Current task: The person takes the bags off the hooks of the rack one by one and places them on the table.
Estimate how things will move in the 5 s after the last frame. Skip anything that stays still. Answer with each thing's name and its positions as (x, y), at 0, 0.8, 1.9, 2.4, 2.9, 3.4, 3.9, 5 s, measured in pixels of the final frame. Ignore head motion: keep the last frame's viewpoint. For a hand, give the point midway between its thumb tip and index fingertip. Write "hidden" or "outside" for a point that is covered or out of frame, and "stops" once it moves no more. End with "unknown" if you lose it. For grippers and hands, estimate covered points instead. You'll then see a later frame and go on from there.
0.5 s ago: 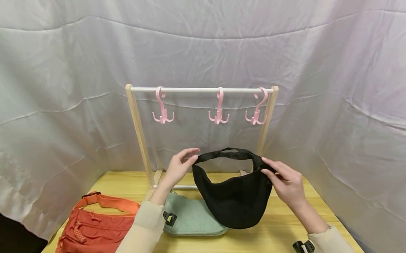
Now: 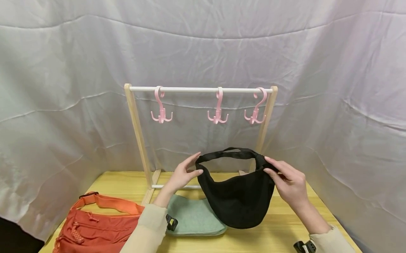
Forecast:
black crescent shoulder bag: (239, 202) (241, 204) (248, 208) (258, 215) (269, 218) (280, 221) (293, 223) (299, 230)
left hand: (202, 161) (202, 166) (207, 174) (219, 178) (230, 181) (242, 187) (252, 190) (257, 199)
right hand: (266, 165) (272, 164) (288, 168) (298, 173) (307, 178) (315, 182) (323, 183) (320, 198)

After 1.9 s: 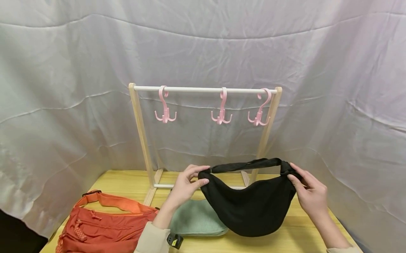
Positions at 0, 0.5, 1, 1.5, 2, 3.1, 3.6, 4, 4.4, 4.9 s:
black crescent shoulder bag: (252, 209) (262, 216) (272, 219) (283, 223) (296, 225) (302, 232) stops
left hand: (210, 174) (221, 179) (233, 181) (244, 188) (255, 191) (259, 201) (259, 203) (259, 204) (259, 204) (260, 199)
right hand: (291, 170) (301, 174) (311, 180) (319, 184) (327, 185) (323, 200) (322, 204) (323, 209) (325, 210) (324, 203)

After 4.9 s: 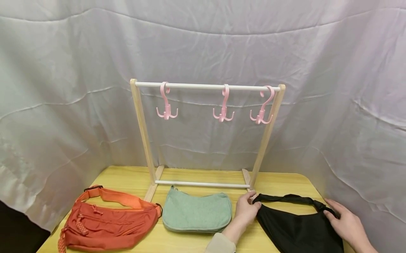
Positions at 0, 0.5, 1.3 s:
left hand: (261, 197) (256, 187) (228, 174)
right hand: (325, 203) (318, 188) (296, 182)

